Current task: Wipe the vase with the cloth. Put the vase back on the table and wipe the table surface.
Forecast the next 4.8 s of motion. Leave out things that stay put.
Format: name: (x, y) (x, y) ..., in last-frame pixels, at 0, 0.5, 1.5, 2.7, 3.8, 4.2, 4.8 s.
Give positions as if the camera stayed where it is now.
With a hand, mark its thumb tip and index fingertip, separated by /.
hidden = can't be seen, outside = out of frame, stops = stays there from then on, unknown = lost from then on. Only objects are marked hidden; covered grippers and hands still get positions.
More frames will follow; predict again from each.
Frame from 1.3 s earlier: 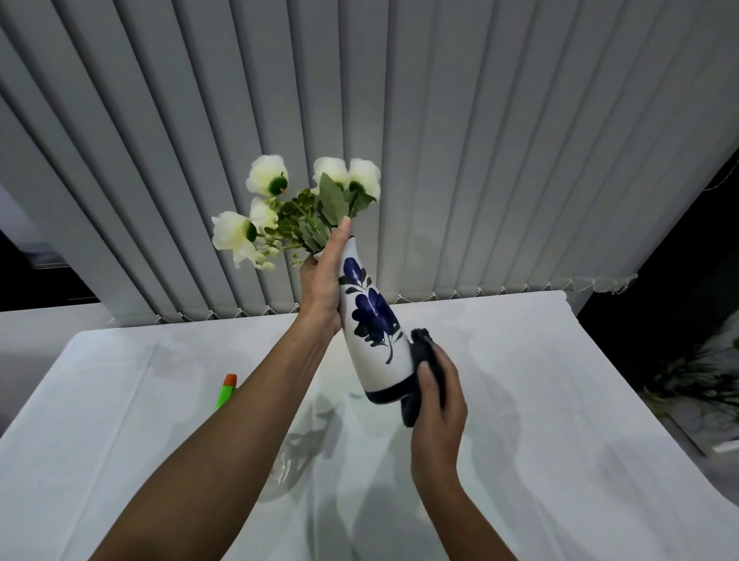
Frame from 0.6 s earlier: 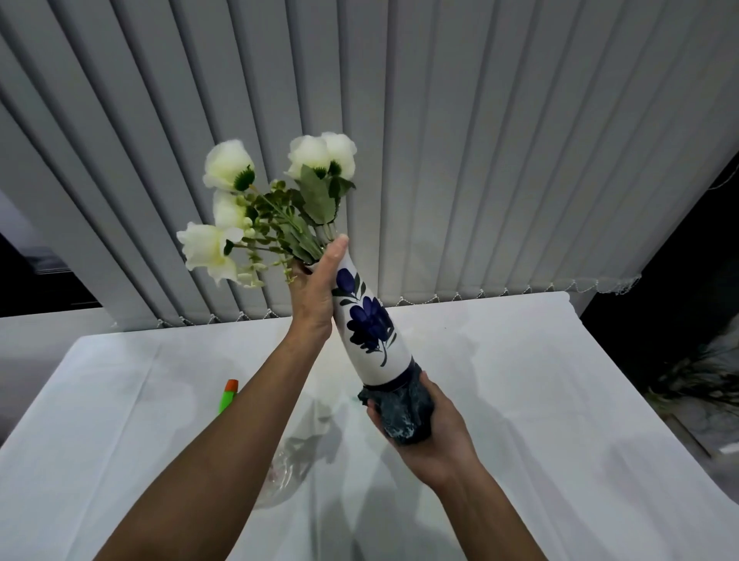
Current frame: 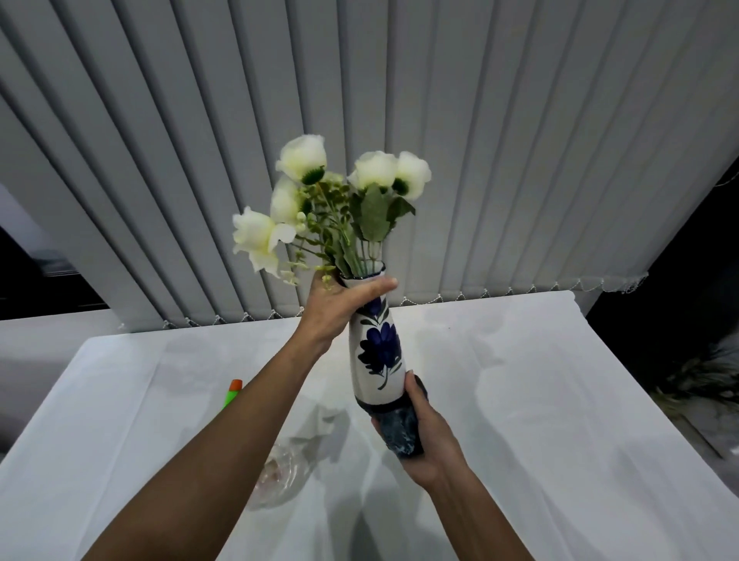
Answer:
blue and white vase with white roses: (376, 341) (375, 348) (319, 334) stops
dark cleaning cloth: (401, 425) (451, 386) (443, 395) (421, 378) (349, 371) (381, 401) (485, 419)
left hand: (394, 286)/(380, 271) (387, 305)/(364, 286) (329, 298)/(295, 294) (355, 441)/(328, 409) (354, 447)/(327, 413) (353, 444)/(326, 413) (352, 450)/(331, 420)
right hand: (404, 377)/(387, 380) (429, 383)/(442, 383) (429, 407)/(440, 394) (419, 392)/(414, 369) (361, 384)/(343, 370) (399, 415)/(376, 400) (495, 441)/(477, 414)

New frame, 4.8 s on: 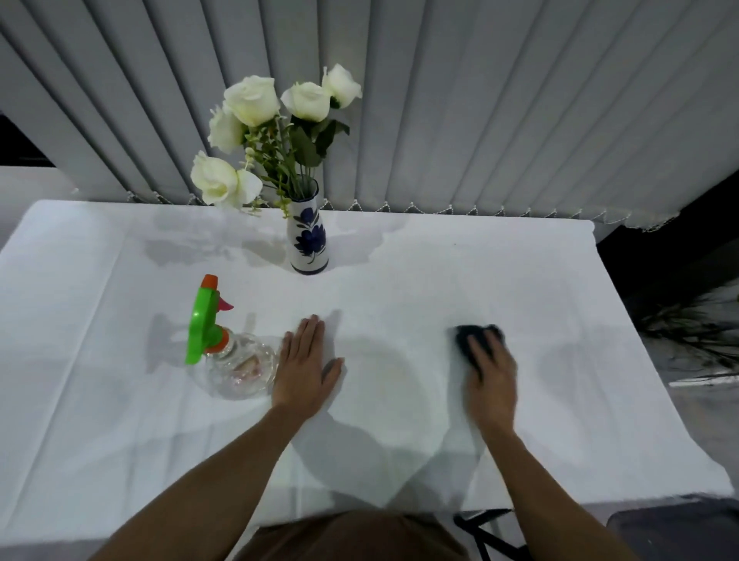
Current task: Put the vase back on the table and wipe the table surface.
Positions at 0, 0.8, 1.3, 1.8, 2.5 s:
dark cleaning cloth: (477, 342) (315, 349) (388, 370) (621, 490) outside
clear spray bottle with green trigger head: (226, 348) (226, 354) (271, 353) (552, 391) outside
left hand: (337, 357)/(318, 324) (239, 354)/(195, 338) (287, 348)/(262, 328) (573, 395)/(552, 358) outside
right hand: (482, 364)/(470, 337) (324, 373)/(303, 352) (400, 404)/(378, 376) (610, 491)/(625, 470) outside

